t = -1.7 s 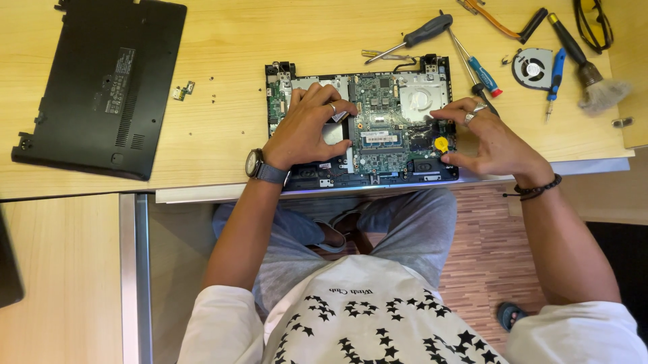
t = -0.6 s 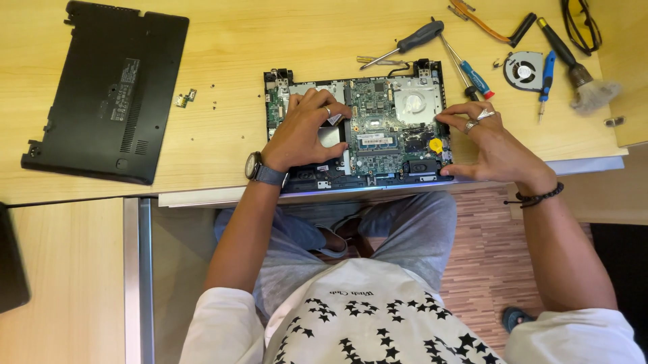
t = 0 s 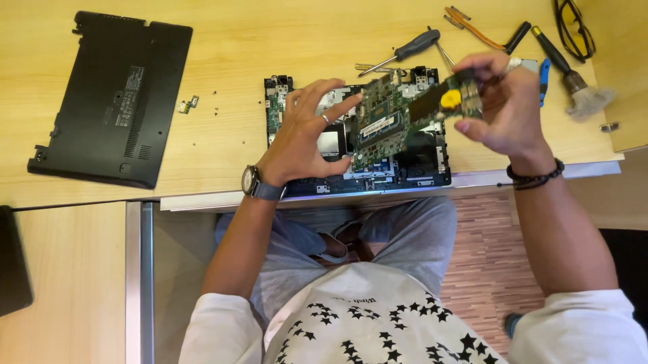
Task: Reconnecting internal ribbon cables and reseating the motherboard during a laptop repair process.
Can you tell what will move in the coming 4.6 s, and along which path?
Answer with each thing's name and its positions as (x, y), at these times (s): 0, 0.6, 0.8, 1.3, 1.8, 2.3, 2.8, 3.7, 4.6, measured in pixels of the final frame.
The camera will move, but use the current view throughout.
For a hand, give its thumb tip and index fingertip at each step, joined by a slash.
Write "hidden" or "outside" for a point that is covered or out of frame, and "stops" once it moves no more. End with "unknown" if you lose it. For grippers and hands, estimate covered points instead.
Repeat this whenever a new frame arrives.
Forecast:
green laptop motherboard: (397, 115) (403, 108) (401, 106) (397, 140) (413, 131) (413, 149) (413, 157) (434, 136) (407, 121)
left hand: (350, 158)/(361, 99) (378, 165)/(344, 174) (374, 163)/(364, 205) (363, 187)/(339, 213) (361, 194)/(334, 143) (375, 208)/(383, 145) (357, 204)/(386, 162) (367, 200)/(376, 179) (357, 147)/(348, 103)
right hand: (455, 119)/(452, 74) (353, 26)/(443, 37) (386, 22)/(425, 30) (461, 173)/(457, 183) (458, 186)/(460, 183) (389, 229)/(386, 208) (350, 263)/(365, 237) (475, 175)/(482, 144) (451, 151)/(455, 123)

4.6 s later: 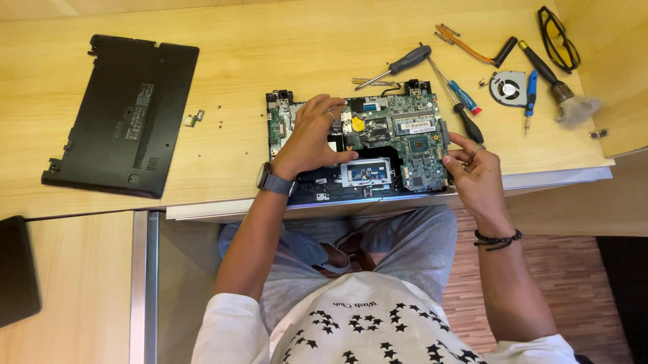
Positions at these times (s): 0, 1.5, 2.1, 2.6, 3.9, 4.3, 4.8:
green laptop motherboard: (402, 131) (403, 137) (382, 148) (379, 143) (378, 142) (367, 134) (380, 147)
left hand: (354, 157)/(345, 115) (379, 199)/(370, 199) (401, 211)/(413, 219) (362, 199)/(372, 213) (347, 113)/(336, 89) (323, 125)/(332, 118) (342, 159)/(338, 143)
right hand: (445, 159)/(448, 133) (446, 112)/(434, 96) (392, 93)/(385, 72) (414, 161)/(411, 108) (419, 146)/(407, 89) (414, 120)/(408, 59) (422, 178)/(422, 137)

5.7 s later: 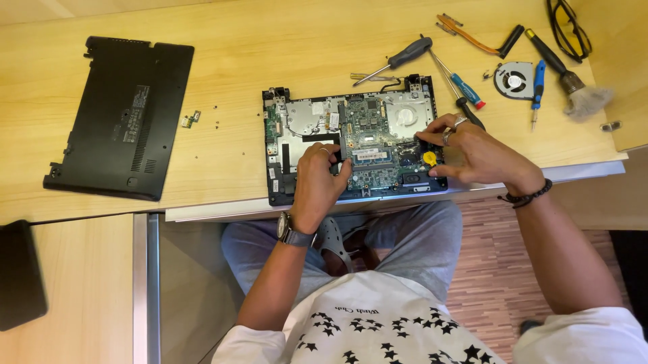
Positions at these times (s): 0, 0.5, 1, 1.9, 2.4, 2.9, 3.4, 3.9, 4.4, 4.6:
left hand: (347, 161)/(338, 149) (349, 161)/(338, 137) (353, 174)/(337, 139) (365, 188)/(338, 133) (365, 188)/(338, 131) (353, 191)/(337, 136) (349, 187)/(336, 137) (363, 199)/(340, 129) (363, 196)/(364, 181) (362, 198)/(362, 168)
right hand: (430, 177)/(421, 142) (439, 176)/(425, 127) (437, 174)/(430, 136) (432, 166)/(425, 131) (432, 168)/(423, 130) (433, 163)/(424, 126) (433, 167)/(424, 130) (426, 179)/(419, 131) (413, 192)/(410, 136) (383, 200)/(382, 131)

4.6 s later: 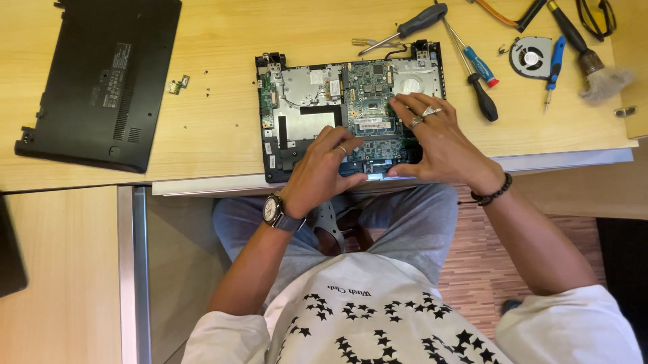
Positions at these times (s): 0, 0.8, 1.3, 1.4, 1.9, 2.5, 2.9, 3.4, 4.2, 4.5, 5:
green laptop motherboard: (382, 118) (382, 120) (379, 114) (379, 115) (377, 110) (382, 111) (380, 121) (381, 115) (395, 89) (382, 109) (374, 117)
left hand: (363, 176)/(364, 143) (363, 179)/(360, 153) (362, 177)/(356, 137) (361, 178)/(356, 137) (360, 177)/(353, 135) (356, 175)/(353, 136) (356, 173)/(351, 136) (342, 171)/(338, 146) (363, 161)/(364, 144) (370, 175)/(369, 173) (362, 177)/(355, 162)
right hand: (385, 178)/(387, 104) (390, 158)/(386, 109) (393, 152)/(389, 87) (393, 153)/(389, 89) (396, 146)/(391, 87) (404, 144)/(396, 87) (401, 153)/(391, 98) (402, 149)/(395, 91) (408, 123)/(406, 72) (400, 144)/(397, 85) (392, 152)/(385, 95)

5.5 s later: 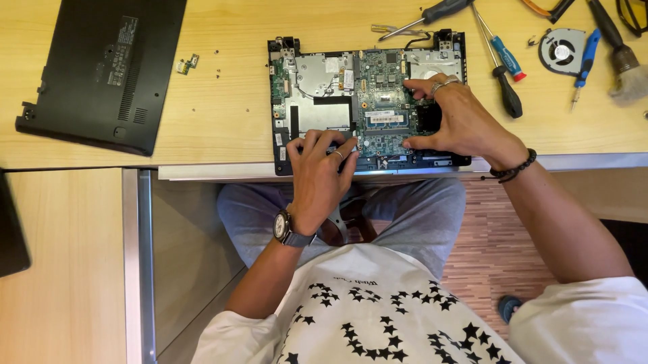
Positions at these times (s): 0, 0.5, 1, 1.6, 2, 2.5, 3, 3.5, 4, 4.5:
left hand: (355, 151)/(357, 142) (367, 152)/(357, 141) (368, 153)/(357, 142) (367, 154)/(357, 141) (366, 153)/(357, 140) (372, 155)/(359, 141) (365, 154)/(359, 142) stops
right hand: (410, 147)/(405, 86) (457, 120)/(447, 76) (455, 144)/(443, 99) (460, 141)/(445, 102) (463, 138)/(446, 103) (457, 159)/(447, 102) (463, 157)/(442, 100) (461, 157)/(440, 105) (466, 147)/(444, 95) (467, 153)/(446, 108)

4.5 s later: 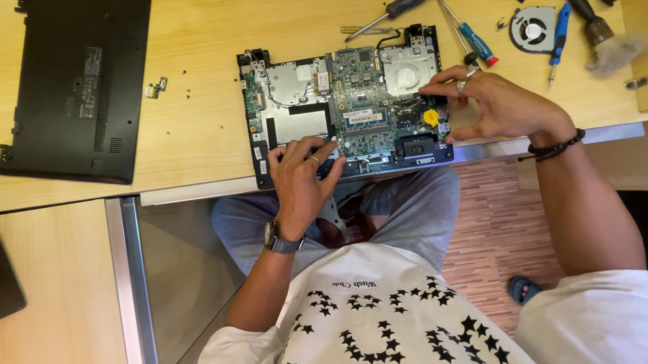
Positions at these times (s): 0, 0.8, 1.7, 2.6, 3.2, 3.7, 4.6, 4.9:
green laptop motherboard: (373, 111) (380, 118) (382, 124) stops
left hand: (343, 155)/(337, 145) (349, 161)/(340, 149) (348, 165)/(344, 153) (347, 164)/(342, 153) (345, 166)/(341, 157) (345, 168)/(339, 159) (347, 167)/(350, 148) (354, 169)/(350, 149)
right hand: (448, 145)/(421, 103) (446, 120)/(429, 94) (447, 121)/(431, 102) (447, 151)/(432, 109) (446, 156)/(430, 106) (445, 144)/(432, 104) (448, 139)/(439, 106) (444, 143)/(426, 119)

